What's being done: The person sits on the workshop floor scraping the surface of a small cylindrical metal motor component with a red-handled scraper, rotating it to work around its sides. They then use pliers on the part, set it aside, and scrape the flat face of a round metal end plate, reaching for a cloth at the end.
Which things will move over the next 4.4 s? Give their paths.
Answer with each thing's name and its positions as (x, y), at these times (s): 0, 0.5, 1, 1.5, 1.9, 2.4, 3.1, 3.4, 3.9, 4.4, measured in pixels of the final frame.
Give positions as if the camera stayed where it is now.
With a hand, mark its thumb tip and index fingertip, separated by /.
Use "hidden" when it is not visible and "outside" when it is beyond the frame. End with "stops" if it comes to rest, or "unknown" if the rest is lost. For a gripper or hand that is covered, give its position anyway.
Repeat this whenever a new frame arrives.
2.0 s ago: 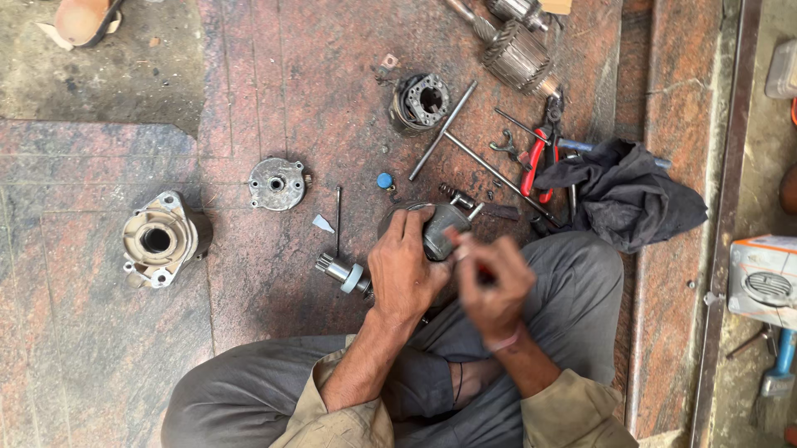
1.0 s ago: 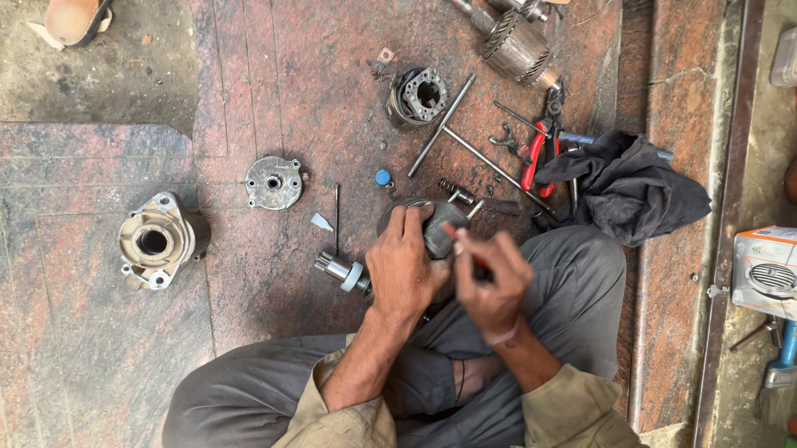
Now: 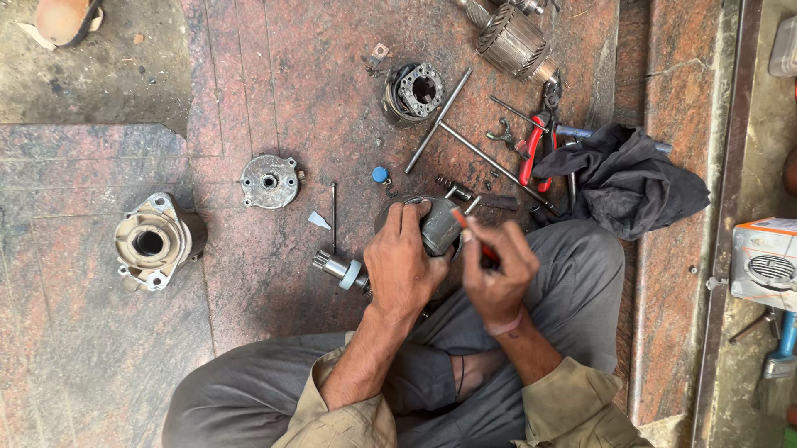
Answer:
red-handled scraper: (476, 236) (471, 235) (470, 236) (475, 237) (468, 242) (475, 236) (453, 262) (450, 264) (459, 258) (456, 257)
right hand: (471, 231)/(470, 227) (468, 231)/(468, 223) (470, 230)/(468, 219) (473, 230)/(471, 223) (466, 238)/(465, 229) (473, 230)/(471, 219) (458, 244)/(455, 244) (447, 256)/(446, 251) (456, 244)/(457, 245) (453, 247)/(454, 241)

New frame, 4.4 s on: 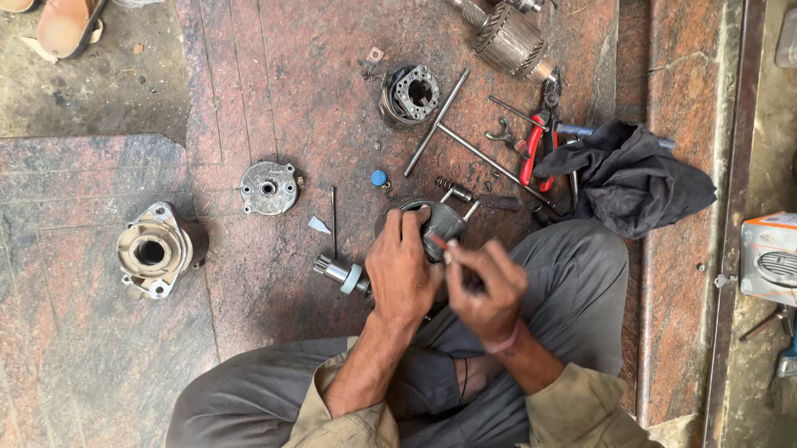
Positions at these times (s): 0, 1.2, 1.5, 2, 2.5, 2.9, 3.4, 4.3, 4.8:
red-handled scraper: (457, 259) (470, 246) (477, 238) (462, 258) (475, 237) (453, 266) (459, 261) (472, 237) (464, 246)
right hand: (455, 249)/(455, 243) (468, 238)/(468, 240) (473, 236)/(473, 231) (458, 252)/(458, 244) (471, 239)/(471, 231) (450, 256)/(452, 247) (452, 255)/(453, 245) (467, 233)/(469, 230) (460, 241)/(459, 236)

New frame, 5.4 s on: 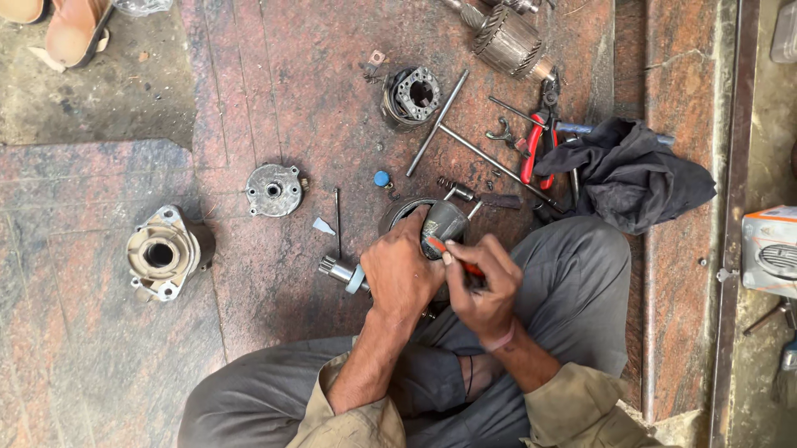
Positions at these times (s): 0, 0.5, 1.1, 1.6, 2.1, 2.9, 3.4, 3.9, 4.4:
red-handled scraper: (456, 259) (463, 255) (477, 239) (477, 237) (483, 235) (470, 238) (473, 235) (459, 253) (452, 264)
left hand: (445, 247)/(422, 205) (452, 247)/(425, 205) (448, 253)/(424, 210) (448, 253)/(426, 209) (448, 255)/(423, 213) (437, 257)/(421, 208) (437, 266)/(420, 213) (436, 267)/(416, 213) (438, 259)/(417, 213)
right hand: (459, 250)/(457, 243) (461, 247)/(462, 243) (474, 232)/(472, 233) (472, 230)/(474, 230) (478, 228)/(482, 222) (471, 231)/(465, 223) (469, 236)/(467, 229) (460, 244)/(458, 242) (447, 257)/(447, 247)

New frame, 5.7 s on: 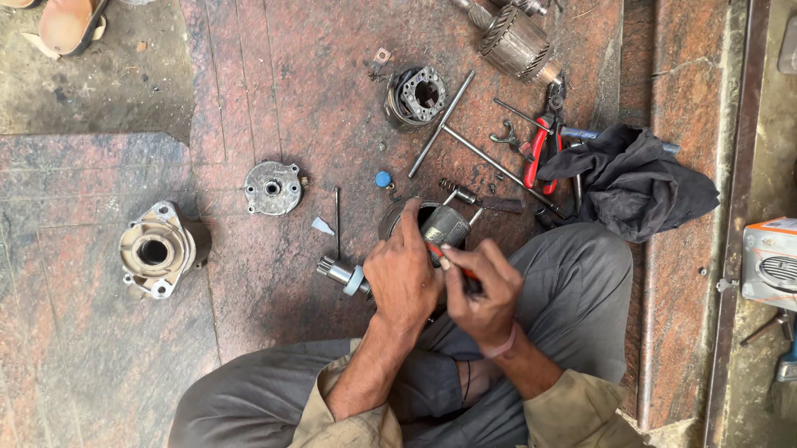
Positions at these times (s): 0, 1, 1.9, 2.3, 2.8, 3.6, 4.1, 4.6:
red-handled scraper: (456, 265) (457, 262) (478, 238) (453, 266) (453, 267) (471, 241) (468, 250) (457, 264)
left hand: (437, 254)/(410, 193) (441, 255)/(418, 202) (433, 268)/(421, 216) (437, 256)/(420, 213) (439, 259)/(419, 210) (434, 263)/(416, 214) (435, 267)/(416, 213) (443, 251)/(417, 207)
right hand: (455, 260)/(452, 249) (454, 255)/(455, 248) (471, 241)/(470, 237) (454, 258)/(451, 252) (450, 260)/(449, 252) (469, 237)/(468, 232) (465, 243)/(463, 236) (458, 252)/(455, 247)

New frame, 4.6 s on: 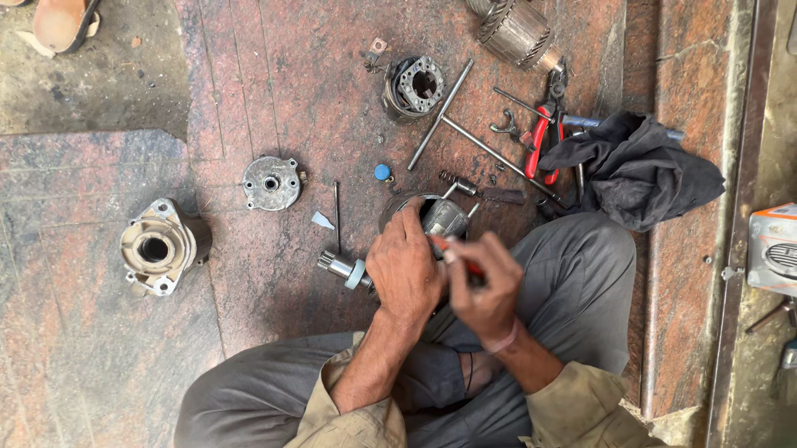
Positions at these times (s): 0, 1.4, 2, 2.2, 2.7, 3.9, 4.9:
red-handled scraper: (458, 256) (479, 232) (482, 237) (478, 235) (469, 248) (477, 234) (463, 253)
left hand: (444, 243)/(417, 199) (446, 259)/(419, 213) (446, 256)/(421, 212) (446, 256)/(421, 212) (434, 264)/(420, 214) stops
right hand: (459, 244)/(457, 239) (472, 227)/(476, 219) (475, 229)/(478, 223) (472, 232)/(475, 226) (466, 243)/(463, 245) (472, 229)/(470, 224) (463, 245)/(454, 235)

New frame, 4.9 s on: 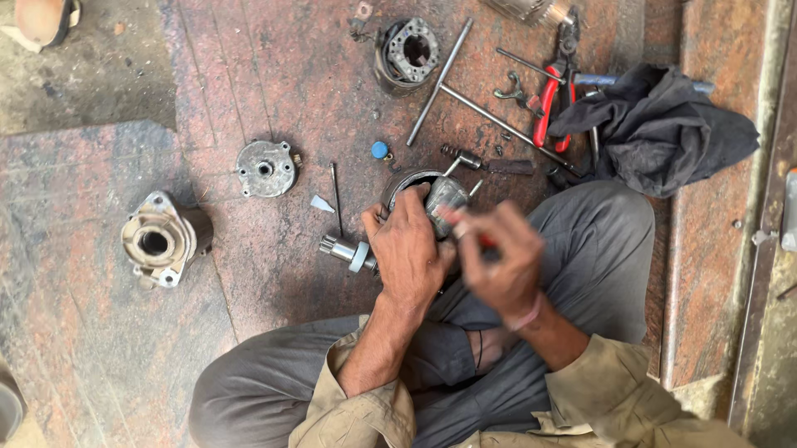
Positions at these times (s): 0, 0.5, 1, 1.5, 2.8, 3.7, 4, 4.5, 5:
red-handled scraper: (470, 229) (485, 210) (481, 213) (483, 208) (474, 214) (459, 238) (453, 238) (459, 233) (476, 209)
left hand: (443, 239)/(422, 189) (458, 229)/(423, 190) (454, 233)/(424, 187) (449, 236)/(424, 189) (440, 236)/(421, 193) (444, 231)/(423, 194) (447, 230)/(423, 191) (442, 221)/(413, 180) (432, 238)/(418, 182)
right hand: (470, 221)/(460, 211) (478, 208)/(478, 202) (473, 213)/(476, 211) (478, 207)/(477, 203) (471, 216)/(469, 213) (460, 227)/(456, 227) (457, 228)/(452, 221) (458, 225)/(456, 222) (473, 211)/(471, 206)

